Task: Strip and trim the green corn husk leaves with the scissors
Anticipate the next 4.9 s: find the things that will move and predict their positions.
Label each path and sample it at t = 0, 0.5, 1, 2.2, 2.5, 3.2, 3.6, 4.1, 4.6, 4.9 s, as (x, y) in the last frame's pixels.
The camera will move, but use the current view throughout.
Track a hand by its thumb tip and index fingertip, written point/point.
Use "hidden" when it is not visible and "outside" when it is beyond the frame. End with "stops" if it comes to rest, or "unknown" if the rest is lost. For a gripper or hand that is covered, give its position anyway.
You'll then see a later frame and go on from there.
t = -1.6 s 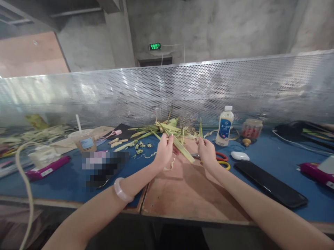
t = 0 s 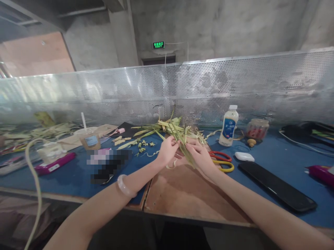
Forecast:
long pale green husk leaf: (185, 150) (185, 149) (186, 148) (184, 146) (186, 151) (187, 149) (183, 143) stops
left hand: (181, 142)/(181, 142) (181, 145)/(186, 141) (184, 145)/(190, 143) (184, 149)/(179, 134) (183, 150)/(184, 146) (187, 154)/(187, 144) (182, 147)/(183, 137) (188, 151)/(184, 136) stops
right hand: (188, 145)/(184, 152) (186, 148)/(183, 146) (187, 146)/(187, 147) (188, 145)/(188, 151) (188, 147)/(186, 151) (190, 144)/(187, 147) (186, 150)/(189, 156) (187, 151)/(189, 155) (189, 154)/(189, 156) (189, 155)/(187, 155)

